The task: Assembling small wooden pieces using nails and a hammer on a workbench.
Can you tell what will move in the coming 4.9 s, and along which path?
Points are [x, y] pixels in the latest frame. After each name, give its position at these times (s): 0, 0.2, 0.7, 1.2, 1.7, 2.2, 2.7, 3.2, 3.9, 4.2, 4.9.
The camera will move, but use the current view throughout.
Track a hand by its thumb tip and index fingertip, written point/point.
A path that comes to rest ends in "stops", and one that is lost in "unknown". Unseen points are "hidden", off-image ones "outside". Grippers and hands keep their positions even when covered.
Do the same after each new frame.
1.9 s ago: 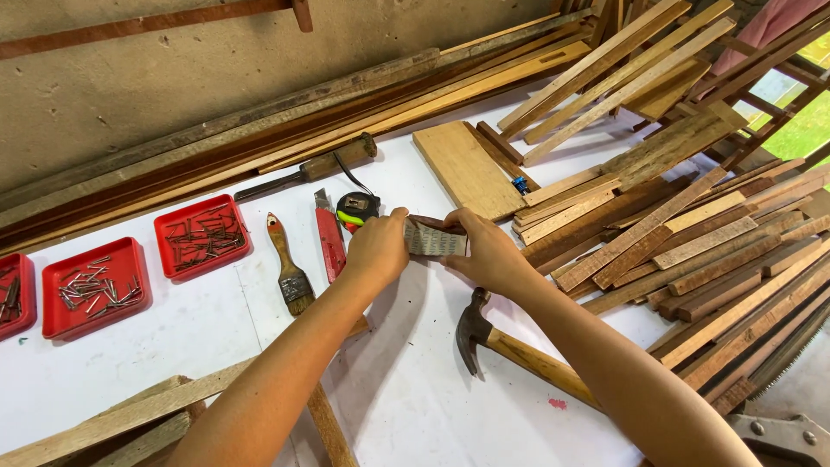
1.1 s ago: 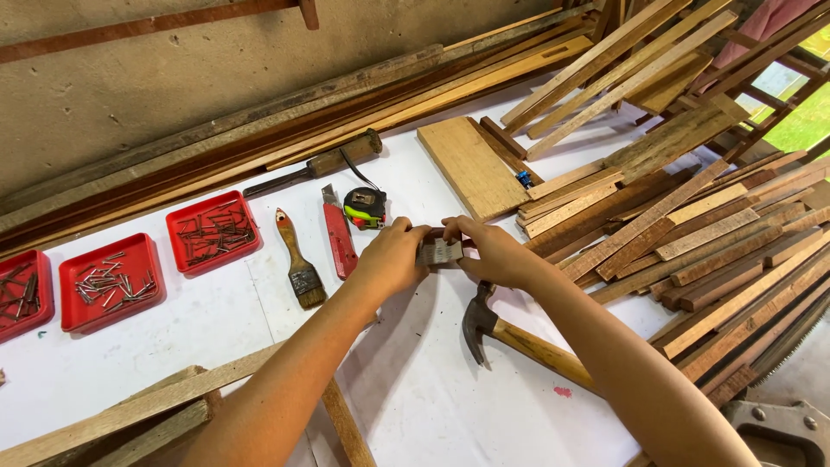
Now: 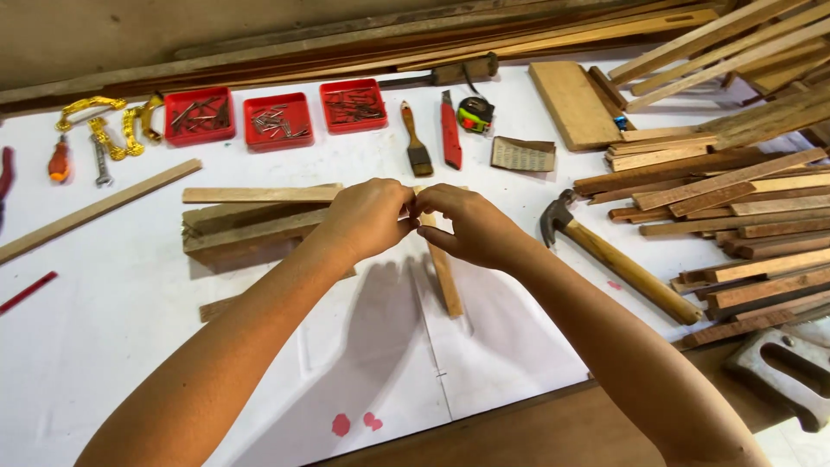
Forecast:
short wooden strip: [266, 293] [266, 293] [284, 293] [284, 265] [277, 209] [293, 247] [293, 257] [292, 280] [280, 220] [260, 275] [285, 280]
T-shaped joined wooden strips: [318, 195] [318, 195] [318, 195] [318, 195] [318, 195] [370, 188] [385, 191] [385, 191] [391, 189] stops
left hand: [414, 224]/[406, 217] [364, 258]/[357, 244] [274, 302]/[269, 292] [271, 284]/[261, 262] [244, 213]/[247, 179] [270, 216]/[259, 190] [282, 233]/[262, 179] [285, 239]/[277, 204] [273, 229]/[281, 215] [264, 211]/[268, 185] [278, 208]/[278, 203]
right hand: [420, 233]/[412, 215] [371, 264]/[357, 241] [284, 302]/[278, 295] [284, 281]/[267, 260] [294, 222]/[283, 193] [275, 246]/[275, 217] [288, 206]/[293, 195] [293, 206]/[288, 197] [304, 207]/[296, 186] [309, 211]/[302, 196] [306, 211]/[300, 196]

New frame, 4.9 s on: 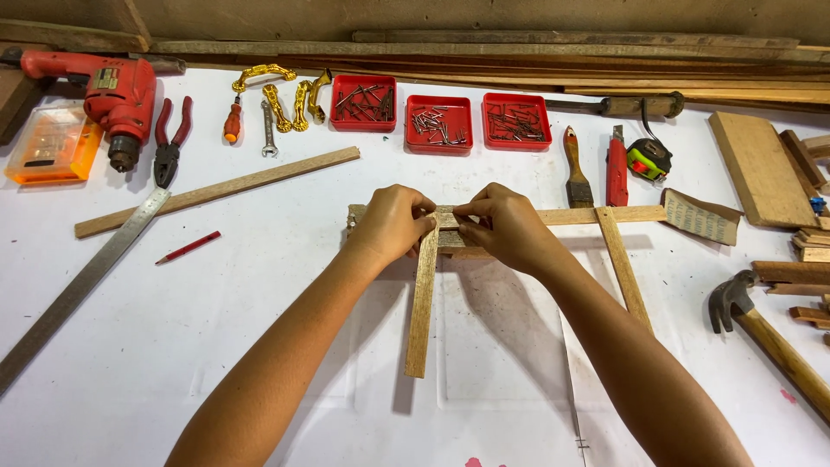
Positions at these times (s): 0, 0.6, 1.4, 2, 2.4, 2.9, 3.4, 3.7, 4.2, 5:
short wooden strip: [421, 296] [444, 293] [441, 297] [449, 302] [445, 304] [453, 320] [438, 311] [438, 313] [440, 311] [432, 330]
T-shaped joined wooden strips: [545, 217] [542, 218] [546, 229] [546, 229] [549, 236] [549, 248] [550, 248] [552, 256] [551, 263] [607, 205]
left hand: [436, 221]/[431, 215] [442, 222]/[441, 217] [446, 229]/[443, 219] [448, 232]/[445, 224] [447, 236]/[445, 230] [452, 253]/[448, 244] [453, 247]/[450, 241] [453, 245]/[447, 241] [472, 257]/[468, 235] [513, 210]/[509, 201]
right hand: [460, 230]/[455, 212] [456, 228]/[449, 210] [456, 232]/[453, 213] [457, 254]/[453, 218] [457, 259]/[453, 222] [462, 274]/[458, 240] [472, 254]/[467, 238] [470, 256]/[468, 241] [495, 280]/[492, 252] [544, 225]/[542, 201]

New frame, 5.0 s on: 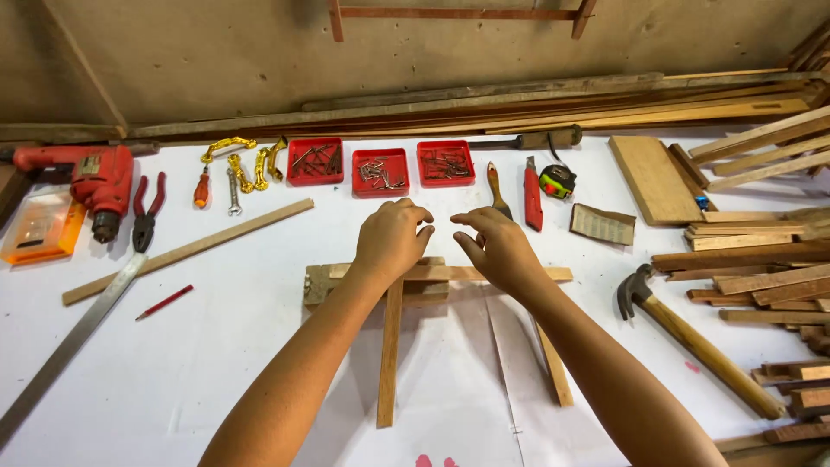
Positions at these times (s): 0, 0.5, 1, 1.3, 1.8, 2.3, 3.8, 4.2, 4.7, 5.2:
short wooden strip: [390, 348] [390, 348] [390, 348] [390, 348] [390, 348] [390, 348] [390, 348] [390, 348] [406, 341] [404, 339]
small metal nail: hidden hidden hidden hidden hidden [438, 144] [421, 222] [390, 261] [395, 257] [401, 255]
left hand: [432, 229]/[429, 222] [438, 150]/[434, 147] [430, 154]/[429, 148] [425, 155]/[424, 152] [428, 148]/[428, 145] [431, 145]/[428, 145] [417, 227]/[416, 223] [393, 271]/[393, 257] [395, 272]/[398, 256] [394, 262]/[395, 257]
right hand: [456, 238]/[452, 219] [460, 145]/[457, 134] [450, 141]/[448, 139] [441, 147]/[441, 143] [439, 141]/[443, 144] [444, 143]/[442, 140] [427, 217]/[425, 215] [405, 258]/[404, 254] [403, 249]/[404, 247] [406, 246]/[407, 244]

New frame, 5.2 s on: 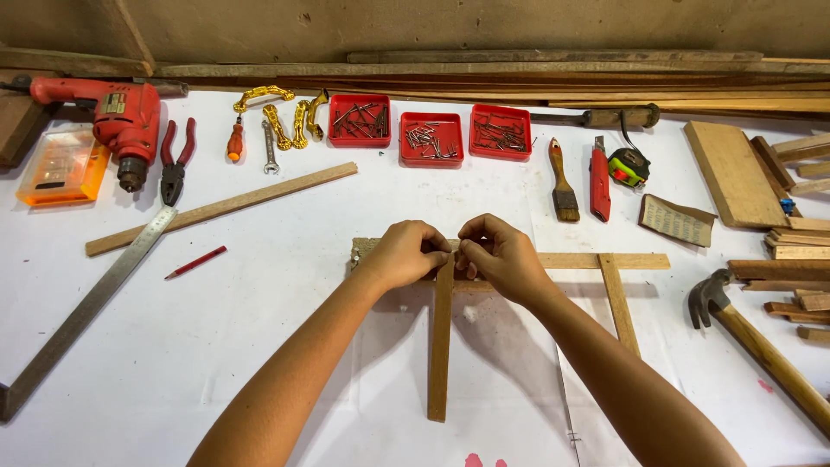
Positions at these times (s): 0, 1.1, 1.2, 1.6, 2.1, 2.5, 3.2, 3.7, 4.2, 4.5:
T-shaped joined wooden strips: [542, 259] [542, 259] [542, 259] [542, 259] [542, 259] [542, 259] [538, 267] [508, 259] stops
small metal nail: [455, 250] [445, 248] [445, 247] [439, 243] [439, 245] [445, 251] [445, 243] [426, 237] [438, 243] [400, 284]
left hand: [445, 258]/[445, 252] [440, 249]/[440, 244] [435, 257]/[441, 246] [434, 263]/[440, 240] [448, 273]/[440, 246] [443, 273]/[437, 251] [436, 258]/[436, 244] [418, 248]/[418, 240] [433, 253]/[429, 244] [395, 292]/[400, 288]
right hand: [462, 242]/[461, 239] [448, 274]/[447, 251] [449, 271]/[447, 250] [445, 250]/[451, 249] [443, 247]/[451, 245] [450, 269]/[449, 251] [454, 248]/[447, 235] [431, 244]/[427, 234] [444, 254]/[438, 235] [406, 293]/[410, 270]

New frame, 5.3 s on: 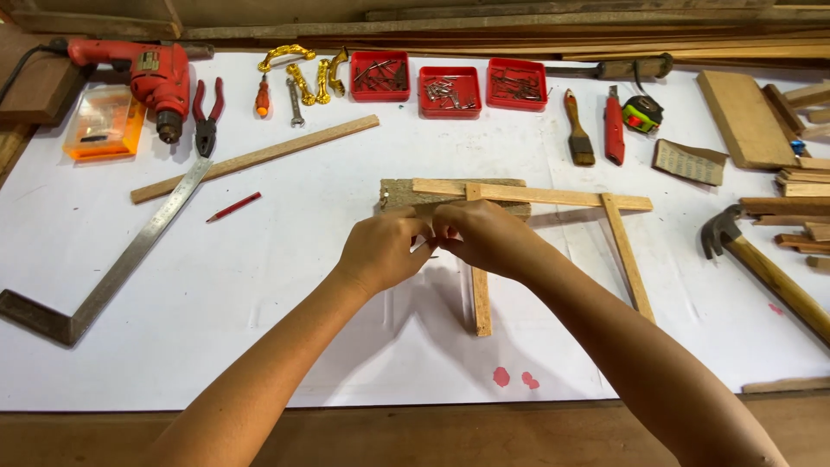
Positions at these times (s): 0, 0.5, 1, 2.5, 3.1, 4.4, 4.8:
claw hammer with wooden handle: [770, 276] [770, 276] [766, 252] [723, 267] [598, 279] [549, 274] [549, 274]
small metal nail: [432, 257] [432, 257] [432, 257] [432, 257] [432, 257] [406, 245] [432, 221]
left hand: [430, 244]/[427, 241] [606, 217]/[601, 210] [781, 245]/[780, 236] [661, 252]/[653, 244] [534, 266]/[533, 258] [408, 246]/[398, 241] [434, 191]/[436, 185]
right hand: [436, 243]/[442, 236] [612, 227]/[624, 214] [795, 249]/[813, 235] [672, 259]/[684, 190] [545, 276]/[554, 241] [413, 258]/[424, 250] [462, 210]/[456, 207]

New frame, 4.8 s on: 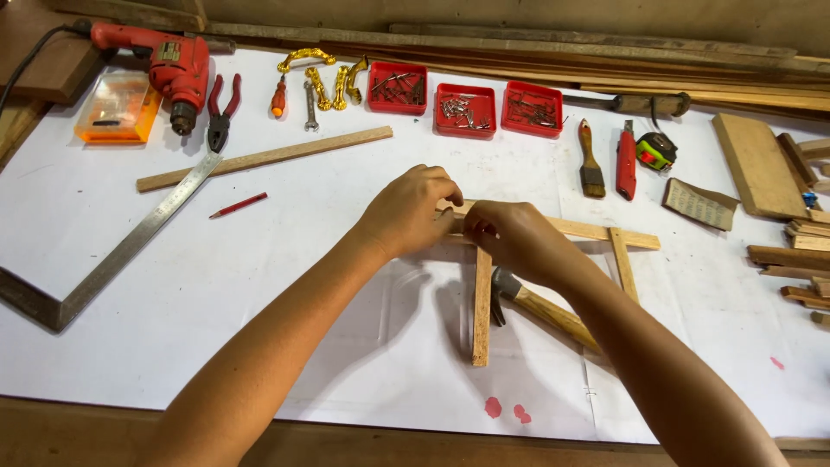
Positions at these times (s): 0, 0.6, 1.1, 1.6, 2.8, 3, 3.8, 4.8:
T-shaped joined wooden strips: [551, 224] [580, 221] stops
small metal nail: [443, 242] [488, 207] hidden hidden [487, 202] [479, 205] [479, 206] [480, 212]
left hand: [448, 213]/[451, 207] [482, 223]/[479, 206] [478, 222]/[478, 210] [476, 215]/[478, 209] [477, 212]/[473, 207] [475, 211]/[472, 205] [476, 210]/[471, 208] [479, 220]/[474, 211]
right hand: [475, 235]/[469, 231] [494, 210]/[493, 201] [479, 246]/[493, 256] [480, 236]/[486, 247] [489, 203]/[489, 191] [487, 206]/[487, 201] [483, 212]/[489, 206] [481, 212]/[488, 207]

